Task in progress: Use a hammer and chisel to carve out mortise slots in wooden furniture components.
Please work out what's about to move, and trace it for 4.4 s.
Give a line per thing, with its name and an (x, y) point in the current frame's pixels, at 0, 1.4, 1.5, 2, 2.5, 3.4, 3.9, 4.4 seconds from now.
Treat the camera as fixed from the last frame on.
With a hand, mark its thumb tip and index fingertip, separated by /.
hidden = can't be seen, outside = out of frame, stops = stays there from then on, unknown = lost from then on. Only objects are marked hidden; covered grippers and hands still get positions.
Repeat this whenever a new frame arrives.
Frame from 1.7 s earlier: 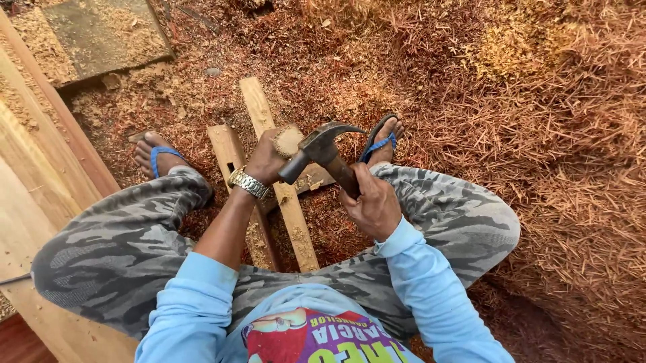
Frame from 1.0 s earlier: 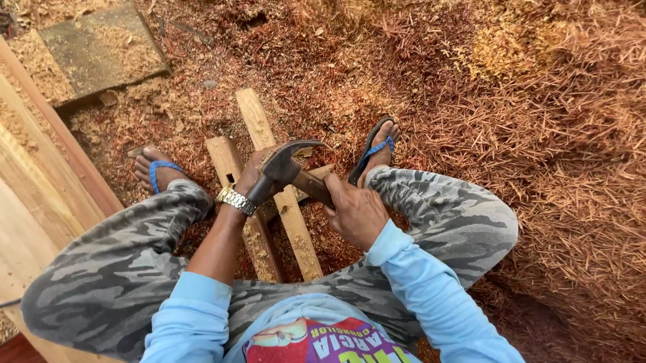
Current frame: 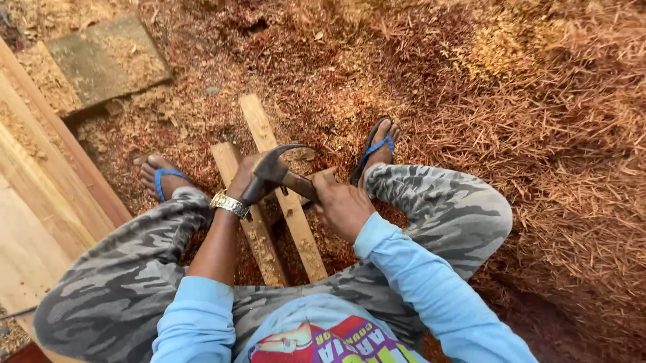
claw hammer with wooden handle: (290, 179) (313, 179) (293, 176) (290, 181) (289, 176) (433, 158) (441, 129) (431, 137)
wide chisel with wooden handle: hidden (269, 166) (271, 170) (277, 190) (284, 209) (160, 252) (107, 358) (86, 361)
narrow chisel with yellow handle: hidden hidden hidden hidden hidden (50, 330) (50, 330) (54, 317)
left hand: (281, 162)/(279, 155) (280, 157)/(284, 150) (289, 168)/(287, 159) (282, 166)/(285, 164) (296, 214)/(297, 197) (238, 230)/(214, 211) (132, 324)/(122, 311) (107, 288)/(103, 270)
right hand: (319, 202)/(321, 179) (324, 196)/(325, 175) (319, 202)/(321, 180) (316, 205)/(317, 185) (315, 200)/(318, 182) (400, 165)/(411, 158) (431, 103)/(430, 113) (405, 154)/(416, 141)

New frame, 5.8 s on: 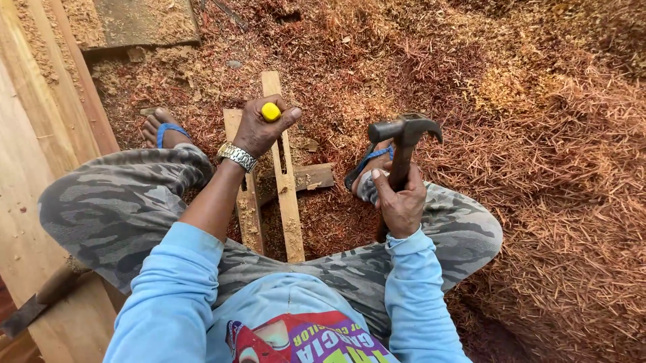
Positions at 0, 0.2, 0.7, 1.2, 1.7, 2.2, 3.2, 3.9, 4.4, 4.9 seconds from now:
claw hammer with wooden handle: (402, 159) (389, 161) (316, 146) (318, 148) (368, 135) (409, 107) (409, 112) (377, 133) (331, 135) (319, 138)
narrow chisel with yellow handle: (272, 119) (287, 132) (292, 142) (296, 152) (282, 78) (283, 58) (279, 54) (299, 106) (298, 137) (298, 132)
left hand: (300, 111)/(285, 121) (314, 128)/(295, 134) (315, 135)/(305, 134) (315, 150)/(314, 150) (306, 81)/(297, 90) (302, 70)/(296, 78) (296, 76)/(281, 70) (303, 120)/(300, 105) (301, 132)/(306, 119) (303, 130)/(312, 115)
right hand: (376, 172)/(385, 167) (364, 177)/(374, 171) (324, 174)/(333, 162) (324, 172)/(336, 161) (351, 149)/(363, 132) (385, 119)/(394, 110) (386, 124)/(397, 118) (366, 148)/(378, 144) (330, 156)/(343, 146) (330, 164)/(338, 151)

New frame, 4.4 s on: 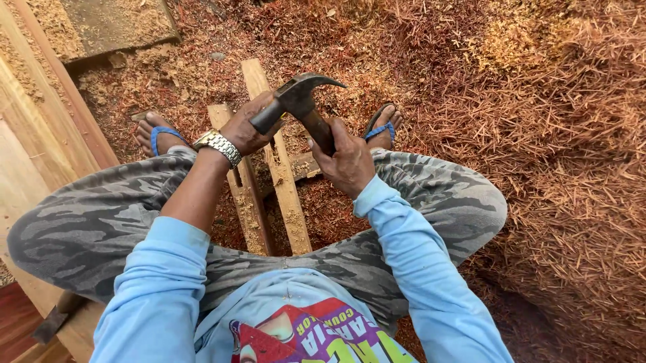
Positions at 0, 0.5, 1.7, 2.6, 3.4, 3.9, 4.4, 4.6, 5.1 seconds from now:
claw hammer with wooden handle: (312, 120) (302, 124) (344, 102) (361, 110) (362, 109) (359, 109) (325, 90) (327, 51) (282, 82)
narrow chisel with yellow handle: (270, 129) (271, 126) (278, 89) (246, 90) (238, 82) (236, 80) (268, 98) (267, 92) (262, 100)
left hand: (282, 120)/(286, 105) (285, 117)/(293, 99) (302, 84)/(289, 96) (271, 79)/(267, 94) (262, 61)/(260, 78) (260, 65)/(247, 67) (290, 92)/(282, 95) (292, 87)/(282, 84) (283, 85)/(280, 87)
right hand: (314, 143)/(326, 131) (318, 151)/(324, 135) (326, 119)/(336, 108) (336, 123)/(345, 109) (338, 123)/(345, 115) (337, 126)/(346, 118) (321, 126)/(337, 80) (318, 90)/(343, 39) (309, 108)/(300, 55)

